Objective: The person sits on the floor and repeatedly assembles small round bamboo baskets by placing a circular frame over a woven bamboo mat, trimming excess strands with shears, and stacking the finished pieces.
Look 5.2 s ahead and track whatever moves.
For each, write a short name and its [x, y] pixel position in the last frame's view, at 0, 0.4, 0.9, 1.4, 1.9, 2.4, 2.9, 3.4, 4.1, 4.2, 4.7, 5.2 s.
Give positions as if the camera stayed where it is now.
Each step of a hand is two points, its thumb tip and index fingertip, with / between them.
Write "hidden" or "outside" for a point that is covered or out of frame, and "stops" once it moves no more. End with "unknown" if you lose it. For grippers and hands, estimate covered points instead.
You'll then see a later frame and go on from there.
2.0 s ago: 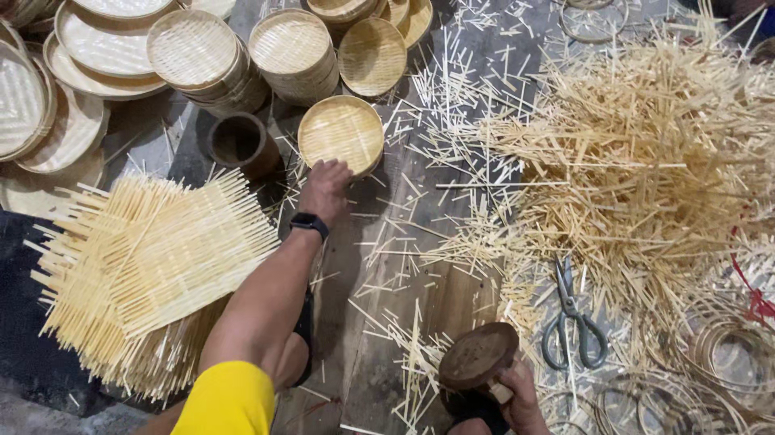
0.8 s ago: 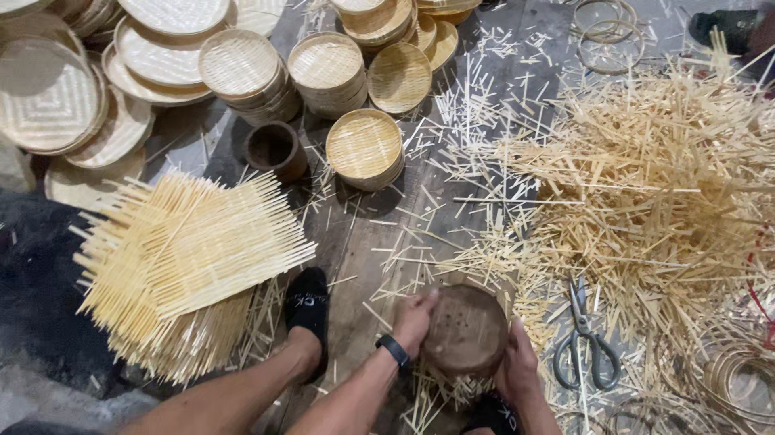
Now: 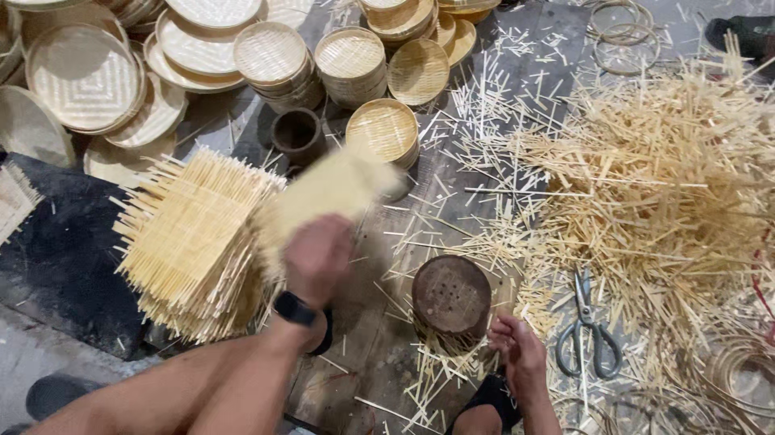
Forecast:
woven bamboo mat: [325, 203] [460, 300] [452, 300] [462, 299] [471, 294] [481, 294] stops
thin bamboo ring: hidden hidden hidden hidden hidden outside [551, 316] [525, 385] [486, 387] [483, 363] [487, 290] [499, 303]
left hand: [342, 231]/[345, 226] [458, 347]/[459, 341] [419, 283]/[416, 273] [428, 283]/[416, 269] [434, 280]/[401, 239] [526, 278]/[518, 253] [474, 250]/[496, 260] [511, 294]/[526, 311] [479, 252]/[474, 303] [469, 249]/[481, 290] [425, 219]/[439, 235] [461, 236]/[443, 259]
right hand: [525, 323]/[500, 316] [496, 317]/[497, 314] [495, 315]/[496, 308] [565, 329]/[586, 330] [656, 407]/[691, 416] outside [674, 291]/[625, 278] [519, 316]/[529, 304] [475, 323]/[483, 310] [478, 325]/[496, 315] [571, 274]/[565, 265] [574, 277]/[575, 314]

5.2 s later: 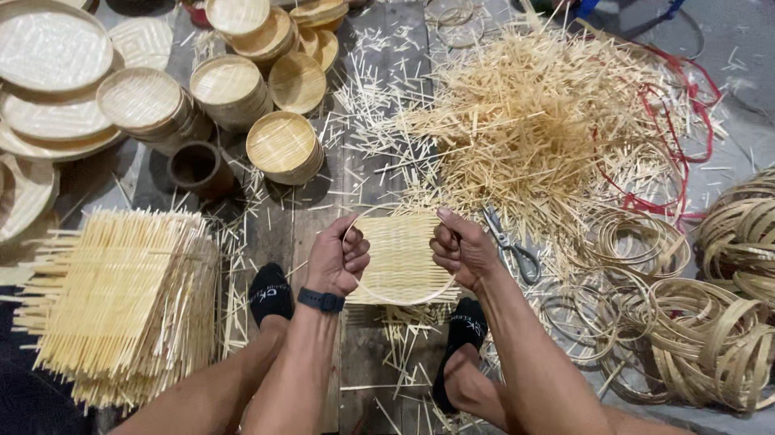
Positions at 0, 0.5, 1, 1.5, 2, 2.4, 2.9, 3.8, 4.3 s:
thin bamboo ring: [400, 254] [388, 259] [391, 271] [400, 270] [397, 278] [396, 279] [400, 264] stops
left hand: [351, 215]/[344, 238] [345, 242]/[342, 242] [359, 269]/[349, 266] [364, 266]/[355, 262] [361, 274]/[356, 270] [364, 275]/[360, 272] [389, 232]/[391, 230] stops
right hand: [441, 208]/[452, 235] [422, 241]/[424, 240] [432, 257]/[431, 256] [442, 258]/[439, 256] [428, 266]/[431, 263] [429, 265]/[431, 263] [384, 297]/[383, 264] [383, 302]/[385, 276] [397, 249]/[404, 224]

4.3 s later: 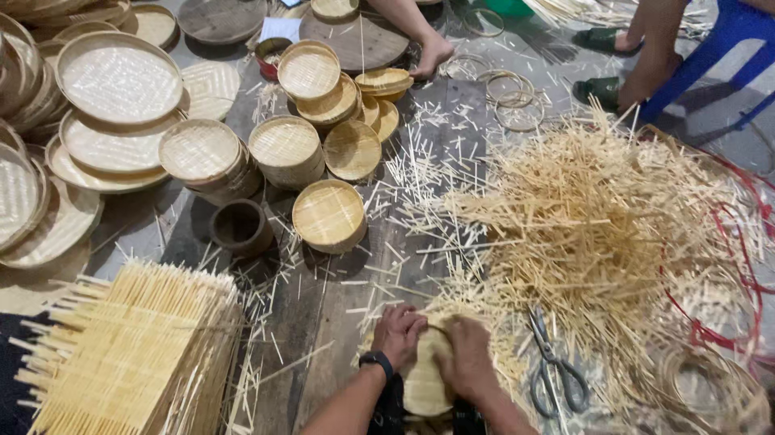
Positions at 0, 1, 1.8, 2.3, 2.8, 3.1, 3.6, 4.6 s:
round wooden mold: hidden hidden [419, 370] [434, 349] [439, 364] [439, 373] [433, 375] [446, 371]
woven bamboo mat: [427, 360] [444, 346] [449, 375] [436, 344] [441, 358] [442, 366] [434, 369] [447, 364]
metal shears: [551, 361] [546, 369] [531, 399] [504, 399] [487, 420] [515, 393] [474, 393] [482, 382]
left hand: [422, 325]/[423, 323] [437, 359]/[427, 344] [440, 390]/[424, 339] [454, 377]/[424, 327] [450, 396]/[451, 345] [441, 417]/[461, 374] [432, 413]/[443, 397] [466, 389]/[440, 340]
right hand: [433, 352]/[444, 323] [532, 352]/[549, 356] [535, 418]/[542, 408] [507, 410]/[525, 396] [482, 397]/[481, 405] [507, 397]/[514, 420] [474, 408]/[489, 429] [498, 396]/[521, 394]

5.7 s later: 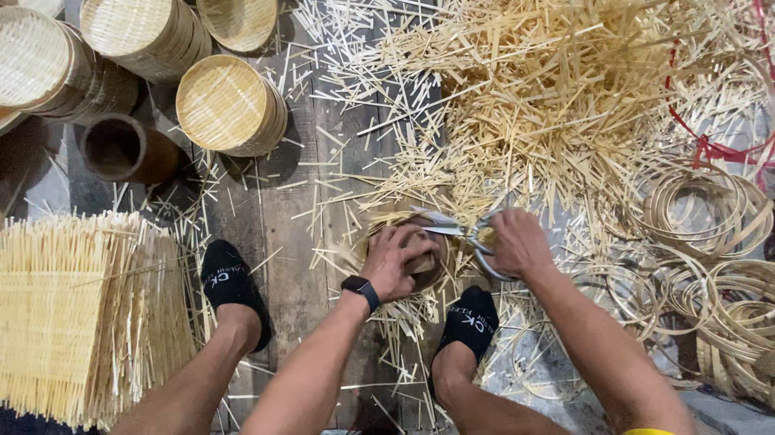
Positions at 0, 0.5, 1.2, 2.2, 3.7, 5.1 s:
round wooden mold: [409, 254] [407, 251] [399, 253] [403, 261] [415, 283] [409, 249]
woven bamboo mat: [407, 248] [405, 246] [398, 249] [403, 258] [414, 275] [397, 238]
metal shears: [471, 234] [459, 233] [486, 241] [459, 234] [527, 205] [527, 205]
left hand: [410, 277]/[436, 245] [424, 276]/[396, 222] [426, 265]/[368, 228] [402, 288]/[426, 236] [407, 240]/[400, 235] [375, 270]/[376, 248]
right hand: [479, 247]/[500, 227] [467, 248]/[489, 230] [485, 259]/[518, 238] [472, 247]/[491, 236] [442, 260]/[448, 258] [451, 258]/[452, 249]

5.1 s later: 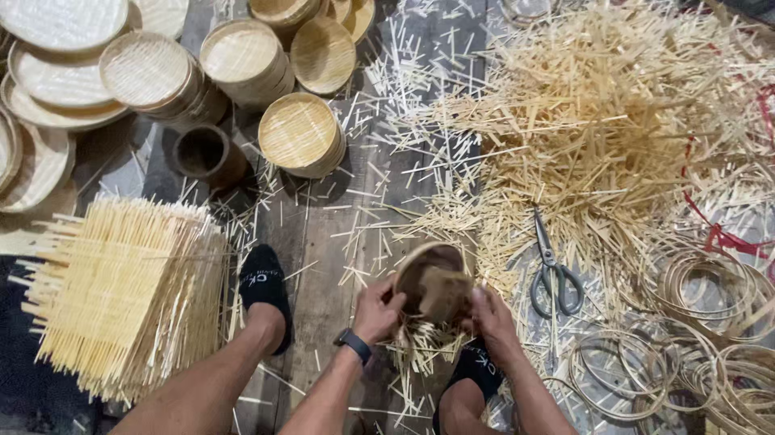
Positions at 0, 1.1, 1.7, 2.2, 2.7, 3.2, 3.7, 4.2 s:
round wooden mold: [436, 285] [475, 311] [460, 309] [430, 294] [425, 274] [422, 289] [421, 297] hidden
woven bamboo mat: [426, 273] [386, 267] [301, 122] stops
woven bamboo mat: [103, 284] [103, 284] [103, 284] [103, 284] [103, 284] [117, 287] [369, 230] [425, 282]
left hand: [400, 299]/[404, 279] [403, 286]/[389, 266] [311, 168]/[317, 152] [314, 165]/[314, 142] [341, 242]/[329, 227] [144, 305]/[118, 293] [359, 296]/[370, 270] [382, 285]/[371, 272]
right hand: [472, 301]/[473, 295] [504, 325]/[489, 304] [495, 322]/[483, 299] [472, 307]/[463, 281] [478, 271]/[471, 271] [472, 291]/[465, 290] [535, 274]/[495, 276] [467, 296]/[469, 287]

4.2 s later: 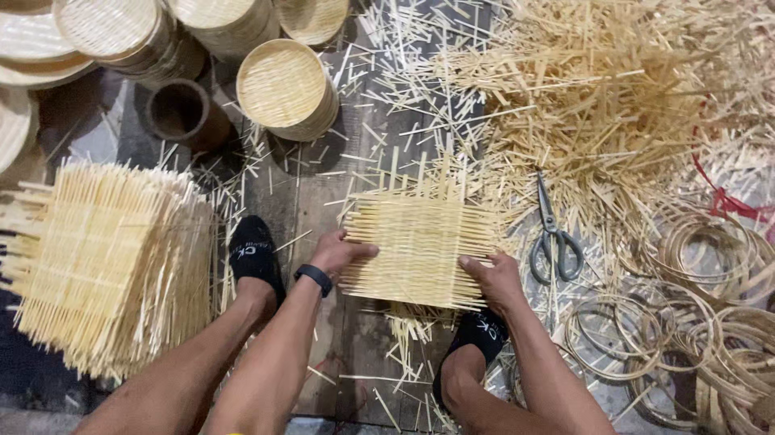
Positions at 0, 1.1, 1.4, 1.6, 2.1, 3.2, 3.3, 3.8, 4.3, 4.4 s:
thin bamboo ring: hidden [749, 283] [744, 294] [602, 289] [490, 386] [423, 279] [425, 275] [428, 248] stops
left hand: [375, 250]/[362, 237] [335, 214]/[285, 192] [435, 229]/[425, 207] [499, 245]/[521, 247] [455, 250]/[483, 282] [392, 215]/[383, 228] [398, 217]/[377, 233] [385, 229]/[383, 225] [388, 240]/[381, 233] [390, 240]/[382, 234]
right hand: [462, 262]/[463, 253] [708, 317]/[709, 305] [760, 348]/[759, 337] [635, 388]/[608, 375] [477, 333]/[477, 311] [478, 219]/[487, 250] [471, 219]/[490, 247] [471, 247]/[477, 241] stops

